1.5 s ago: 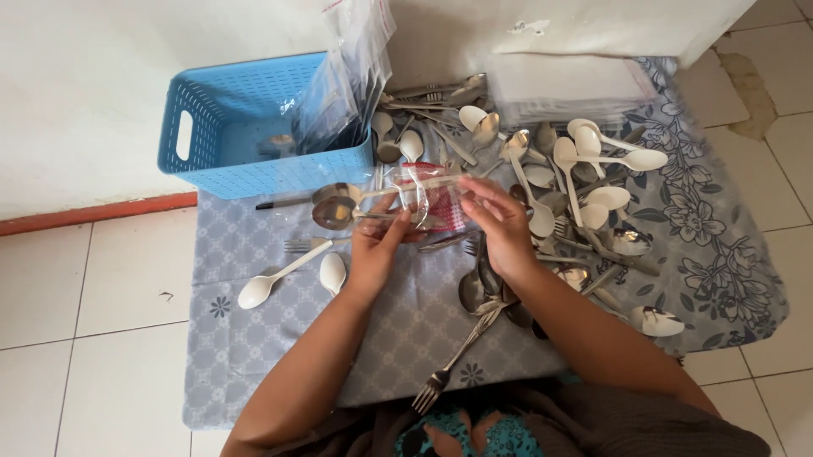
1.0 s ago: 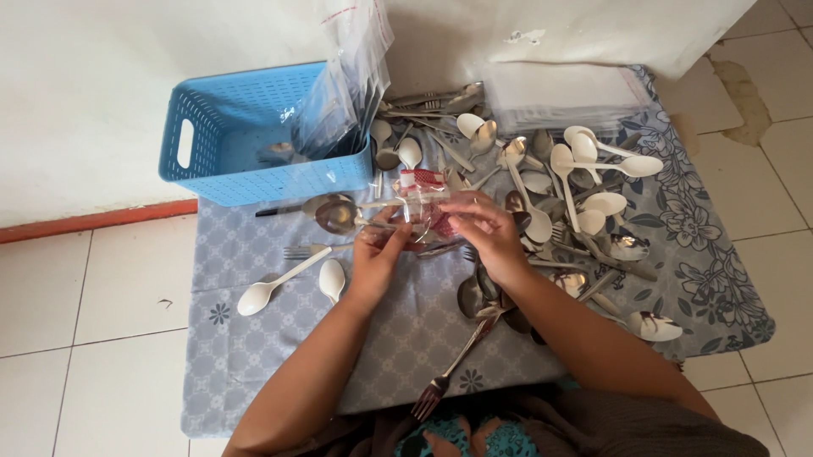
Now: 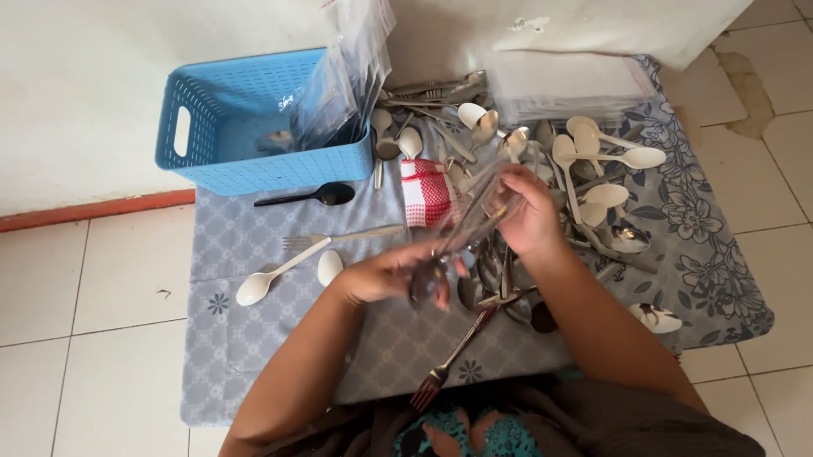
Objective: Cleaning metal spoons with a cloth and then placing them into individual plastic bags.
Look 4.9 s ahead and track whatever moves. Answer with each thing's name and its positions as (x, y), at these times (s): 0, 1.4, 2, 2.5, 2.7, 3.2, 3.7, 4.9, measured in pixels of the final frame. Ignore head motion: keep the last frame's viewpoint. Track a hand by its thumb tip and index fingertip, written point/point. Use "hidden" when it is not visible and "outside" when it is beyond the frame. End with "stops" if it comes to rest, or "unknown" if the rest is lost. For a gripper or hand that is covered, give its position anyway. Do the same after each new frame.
clear plastic bag with metal spoons: (467, 226) (442, 202) (440, 208) (450, 203) (447, 206) (440, 204) (456, 197) (470, 181)
left hand: (412, 293)/(464, 238) (428, 228)/(420, 226) (427, 225)/(417, 223) (436, 229)/(433, 220) (436, 231)/(431, 223) (430, 227)/(426, 220) (448, 251)/(433, 215) (430, 229)/(422, 219)
right hand: (503, 170)/(500, 168) (453, 214)/(451, 212) (444, 221)/(441, 220) (445, 221)/(448, 213) (442, 223)/(449, 213) (440, 225)/(441, 217) (452, 207)/(463, 199) (472, 188)/(472, 181)

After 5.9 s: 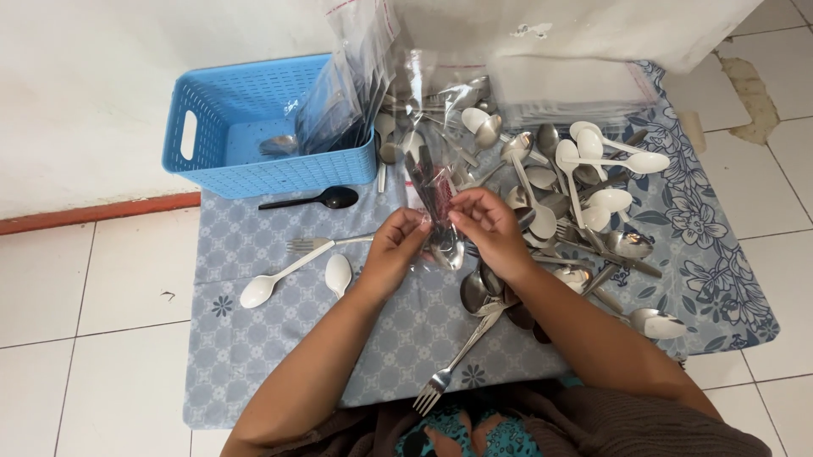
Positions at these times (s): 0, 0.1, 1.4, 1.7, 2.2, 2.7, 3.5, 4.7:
clear plastic bag with metal spoons: (429, 178) (435, 176) (433, 203) (436, 221) (445, 229) (443, 212) (444, 212) (421, 183)
left hand: (427, 223)/(428, 222) (426, 224)/(425, 224) (438, 234)/(435, 231) (440, 233)/(437, 233) (447, 248)/(449, 241) (444, 242)/(441, 236) (436, 273)/(444, 257) (445, 237)/(435, 213)
right hand: (451, 213)/(451, 198) (449, 214)/(450, 202) (448, 216)/(447, 209) (457, 213)/(458, 202) (442, 228)/(443, 215) (449, 221)/(454, 217) (458, 216)/(459, 211) (454, 210)/(451, 204)

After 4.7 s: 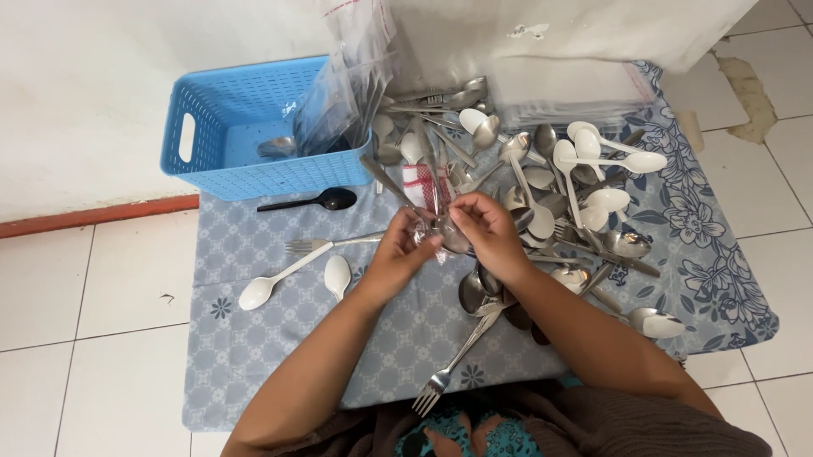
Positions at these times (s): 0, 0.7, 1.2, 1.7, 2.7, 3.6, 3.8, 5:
clear plastic bag with metal spoons: (419, 184) (440, 199) (456, 187) (448, 196) (459, 195) (470, 196) (477, 184) (462, 188)
left hand: (443, 237)/(433, 213) (436, 237)/(436, 230) (436, 253)/(443, 219) (417, 218)/(449, 228) (454, 252)/(445, 243) (401, 204)/(421, 220) (410, 216)/(409, 202) (388, 205)/(382, 203)
right hand: (452, 210)/(449, 205) (444, 220)/(449, 220) (456, 208)/(458, 208) (448, 220)/(451, 225) (465, 204)/(467, 210) (494, 179)/(488, 189) (505, 175)/(498, 184) (479, 188)/(478, 184)

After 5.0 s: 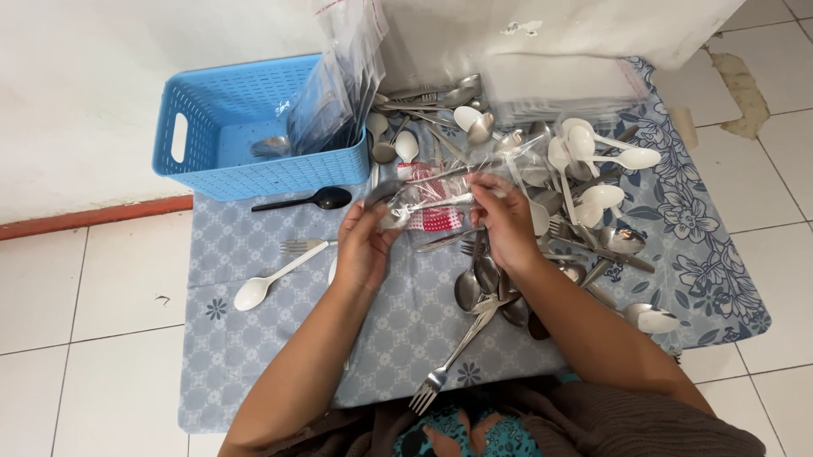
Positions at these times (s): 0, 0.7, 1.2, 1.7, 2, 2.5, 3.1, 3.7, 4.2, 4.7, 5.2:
clear plastic bag with metal spoons: (457, 187) (483, 192) (490, 182) (467, 193) (472, 195) (479, 219) (430, 251) (425, 259) (427, 272) (426, 267) (424, 262)
left hand: (383, 204)/(377, 202) (413, 221)/(405, 203) (418, 224)/(415, 203) (430, 239)/(427, 222) (431, 239)/(433, 217) (443, 266)/(451, 249) (409, 215)/(416, 214) (402, 212)/(399, 214) (406, 227)/(398, 240) (405, 217)/(399, 214) (399, 201)/(399, 206)
right hand: (475, 186)/(473, 182) (458, 206)/(463, 203) (468, 191)/(472, 191) (468, 190)/(466, 185) (499, 168)/(492, 163) (500, 169)/(496, 166) (451, 210)/(465, 186) (450, 218)/(444, 205) (442, 223)/(439, 224) (447, 219)/(445, 216) (448, 211)/(446, 207)

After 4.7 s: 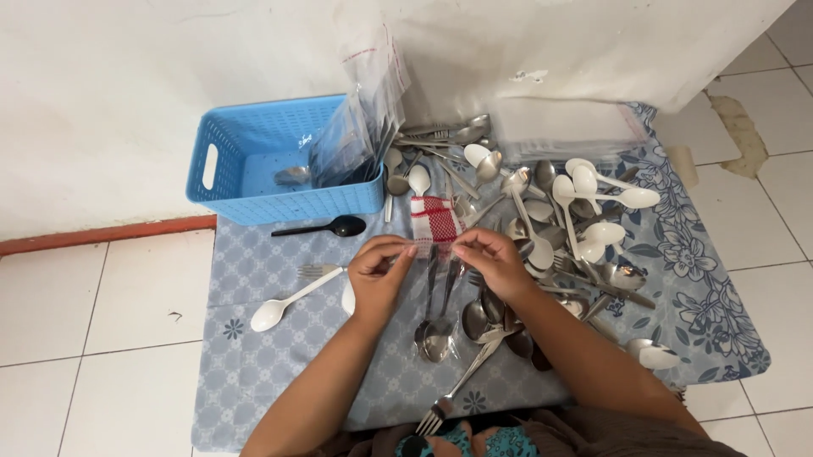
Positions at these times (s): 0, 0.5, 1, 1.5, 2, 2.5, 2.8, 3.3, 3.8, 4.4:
clear plastic bag with metal spoons: (436, 296) (433, 291) (432, 288) (399, 244) (274, 118) (331, 139) stops
red and white checked cloth: (436, 222) (436, 222) (436, 222) (436, 222) (436, 222) (436, 222) (436, 222) (436, 222) (461, 202) (410, 221)
left hand: (417, 248)/(412, 246) (412, 233)/(412, 237) (388, 228)/(398, 235) (397, 233)/(399, 233) (257, 117)/(242, 106) (336, 150)/(325, 134) (330, 157)/(320, 150) (408, 301)/(397, 251) (390, 266)/(387, 259) (385, 267)/(389, 261)
right hand: (455, 250)/(453, 247) (456, 243)/(455, 239) (451, 247)/(447, 241) (469, 225)/(459, 210) (468, 223)/(458, 220) (471, 222)/(460, 220) (470, 223)/(460, 221) (443, 261)/(438, 209) (480, 222)/(480, 192) (458, 243)/(445, 231)

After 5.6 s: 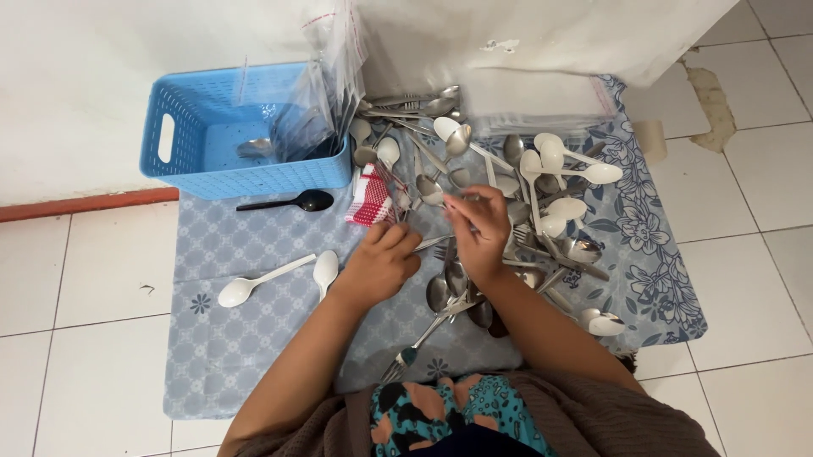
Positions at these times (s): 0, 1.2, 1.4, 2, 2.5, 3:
metal fork: (399, 216) (379, 213) (379, 216) (355, 193) (347, 200) (342, 197)
metal spoon: (460, 193) (395, 197) (397, 199) (394, 188) (349, 195) (342, 193)
left hand: (420, 252)/(410, 264) (393, 235)/(377, 237) (399, 240)/(379, 238) (362, 206)/(371, 222) (356, 207)/(366, 228) (348, 208)/(356, 191)
right hand: (451, 204)/(445, 196) (404, 241)/(400, 222) (403, 244)/(401, 227) (408, 235)/(408, 219) (395, 244)/(390, 234) (395, 249)/(387, 206)

